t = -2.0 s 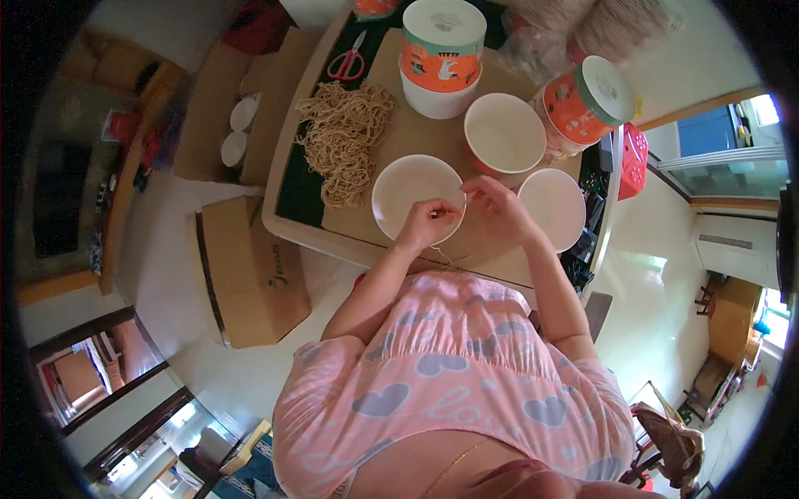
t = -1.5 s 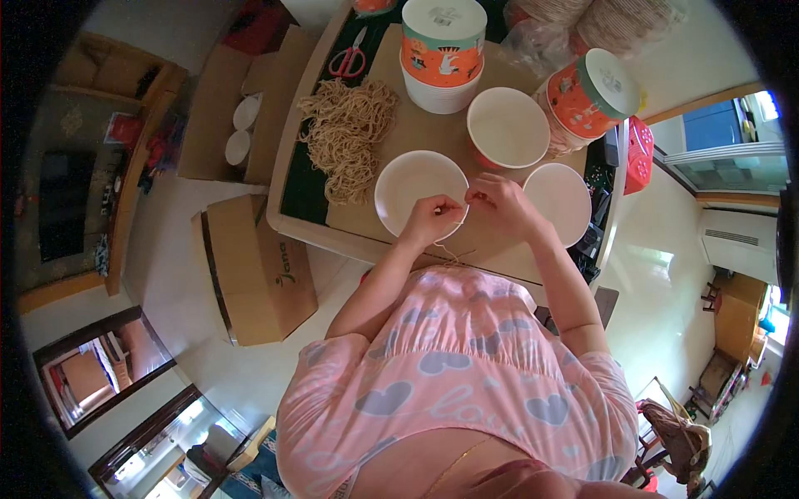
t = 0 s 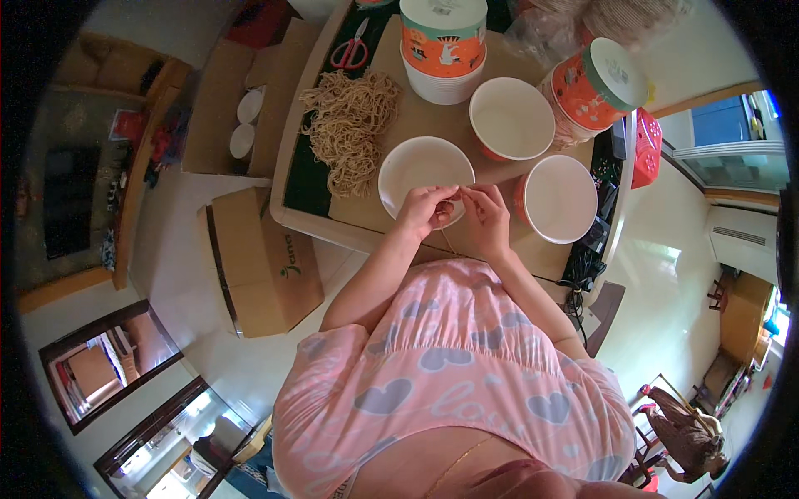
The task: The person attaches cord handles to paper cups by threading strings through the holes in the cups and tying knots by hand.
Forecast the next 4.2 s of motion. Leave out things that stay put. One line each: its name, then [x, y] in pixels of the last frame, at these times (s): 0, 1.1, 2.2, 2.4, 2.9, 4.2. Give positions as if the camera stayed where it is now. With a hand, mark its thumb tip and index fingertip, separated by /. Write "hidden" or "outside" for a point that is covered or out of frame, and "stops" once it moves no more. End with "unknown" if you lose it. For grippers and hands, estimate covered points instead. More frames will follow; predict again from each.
left hand: [451, 186]/[454, 193] [449, 194]/[454, 194] [437, 200]/[439, 200] stops

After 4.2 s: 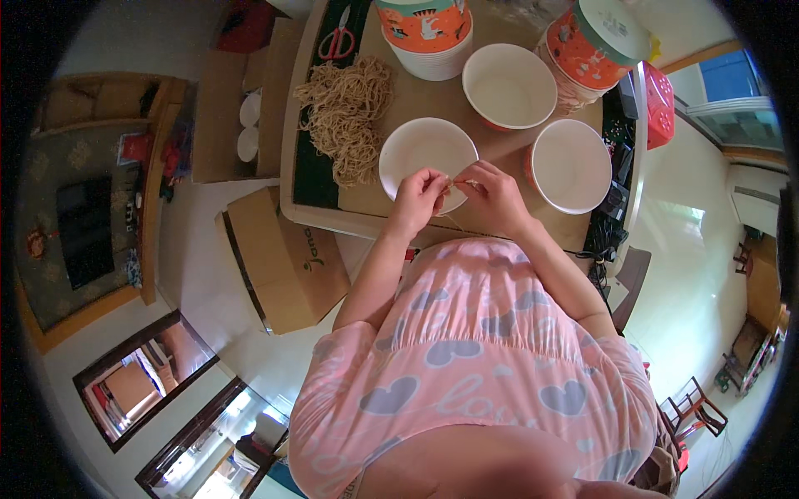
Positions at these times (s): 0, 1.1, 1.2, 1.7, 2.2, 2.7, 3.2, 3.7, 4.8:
orange printed paper cup: [428, 163] [428, 163] [428, 163] [448, 166] [444, 145] [447, 147] [447, 147] [436, 144] [445, 154]
tan cord: [449, 183] [486, 213] [488, 208] [387, 152] [395, 171] [431, 185] [435, 203] [463, 215] [457, 173]
left hand: [444, 177]/[447, 183] [491, 244]/[488, 249] [490, 232]/[492, 237] [367, 165]/[378, 166] [386, 177]/[392, 173] [430, 204]/[436, 199] [436, 217]/[438, 212] [450, 190]/[453, 178] [455, 177]/[456, 164]
right hand: [463, 186]/[464, 178] [482, 188]/[484, 184] [481, 186]/[484, 181] [453, 116]/[455, 114] [431, 225]/[419, 196] [452, 235]/[443, 230] [497, 193]/[491, 185] [492, 215]/[490, 204] [472, 175]/[475, 174]

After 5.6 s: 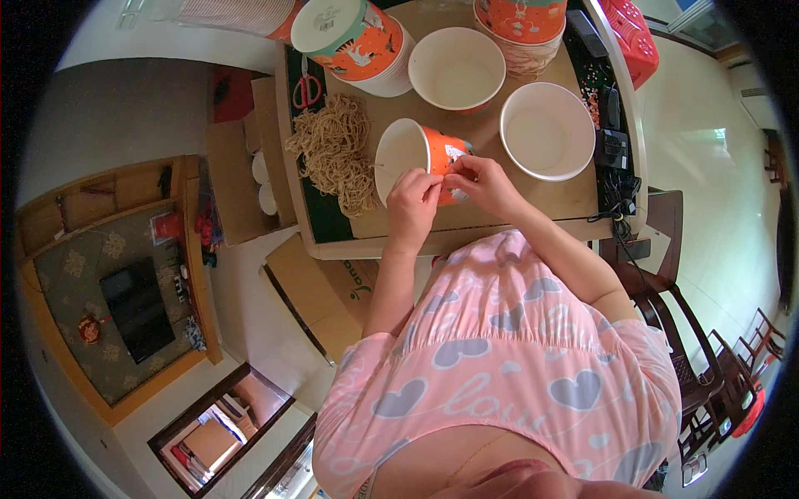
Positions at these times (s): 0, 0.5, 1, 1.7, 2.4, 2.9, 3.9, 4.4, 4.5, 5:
orange printed paper cup: [421, 162] [420, 158] [419, 163] [414, 177] [411, 180] [419, 181] [419, 176] [423, 166] stops
left hand: [437, 184]/[437, 175] [436, 180]/[436, 172] [435, 178]/[435, 169] [445, 177]/[447, 173] [448, 174]/[445, 165] [455, 175]/[455, 174] [425, 176]/[415, 165] [459, 177]/[451, 177] [456, 177]/[448, 176] [454, 186]/[463, 178]
right hand: [449, 180]/[451, 178] [453, 181]/[454, 174] [449, 172]/[453, 167] [460, 176]/[461, 168] [450, 166]/[452, 161] [472, 139]/[469, 132] [456, 164]/[462, 158] [463, 163]/[465, 157] stops

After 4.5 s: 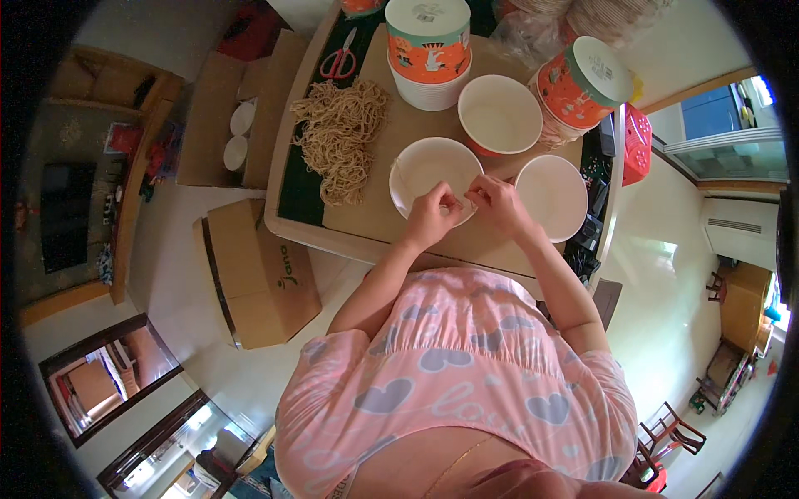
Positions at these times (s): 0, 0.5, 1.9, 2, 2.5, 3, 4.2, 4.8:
left hand: [457, 206]/[451, 202] [452, 213]/[463, 210] [451, 199]/[454, 199] [452, 199]/[455, 199] [449, 200]/[451, 199] [435, 202]/[436, 204] stops
right hand: [471, 196]/[474, 192] [471, 196]/[473, 195] [470, 204]/[467, 196] [468, 202]/[466, 198] [462, 203]/[463, 198] [457, 207]/[460, 200] [454, 209]/[456, 205] [455, 209]/[455, 207]

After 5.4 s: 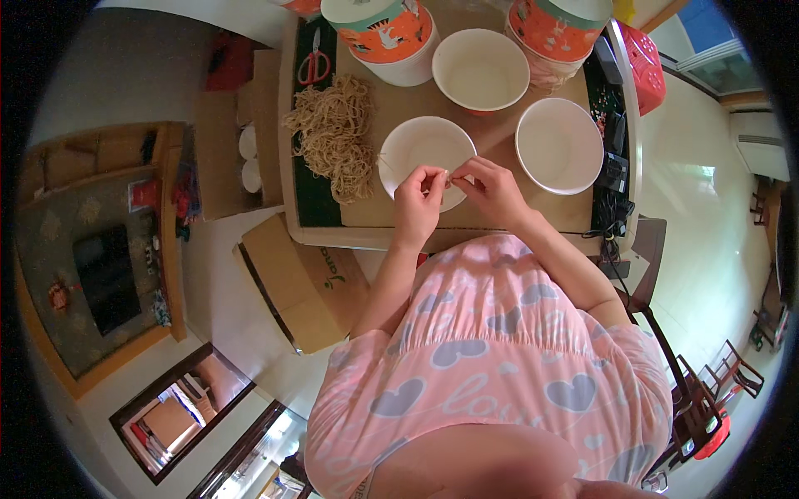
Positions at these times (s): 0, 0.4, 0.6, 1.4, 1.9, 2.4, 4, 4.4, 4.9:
orange printed paper cup: [428, 161] [428, 161] [425, 179] [437, 188] [440, 130] outside [559, 7] stops
tan cord: [447, 180] [459, 181] [458, 182] [391, 203] hidden hidden hidden hidden hidden
left hand: [441, 173]/[443, 175] [453, 182]/[449, 185] [443, 186]/[444, 192] [392, 165]/[392, 164] [387, 145]/[353, 87] [545, 2]/outside outside [336, 377]/[343, 378] [384, 107]/[384, 107]
right hand: [458, 183]/[459, 175] [469, 183]/[472, 178] [478, 183]/[481, 178] [467, 145]/[468, 145] [507, 100]/[482, 63] [620, 12]/outside outside [426, 409]/[414, 420] [450, 163]/[448, 166]

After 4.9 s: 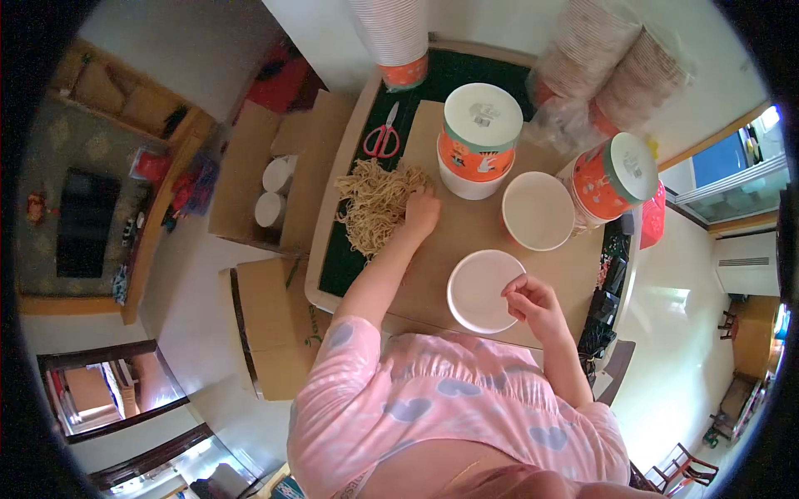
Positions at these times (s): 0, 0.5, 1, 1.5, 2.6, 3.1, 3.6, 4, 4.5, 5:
orange printed paper cup: [487, 291] [487, 291] [487, 291] [487, 291] [487, 291] [487, 291] [484, 288] [474, 281] [486, 284] [486, 284]
tan cord: hidden hidden hidden [392, 222] [425, 261] [559, 314] [551, 305] [549, 308] [540, 303] [522, 305]
left hand: [435, 206]/[433, 205] [385, 216]/[384, 214] [426, 216]/[426, 213] [400, 221]/[398, 215] [440, 279]/[432, 250] [385, 258]/[383, 253] [522, 314]/[516, 302] [479, 325]/[478, 321] [533, 298]/[530, 314] [521, 307]/[517, 308]
right hand: [508, 294]/[505, 295] [517, 295]/[514, 297] [505, 308]/[502, 310] [523, 315]/[520, 316] [443, 279]/[446, 268] [667, 299]/[659, 291] [615, 286]/[611, 278] [601, 313]/[597, 310] [548, 313]/[549, 308] [528, 309]/[527, 306]

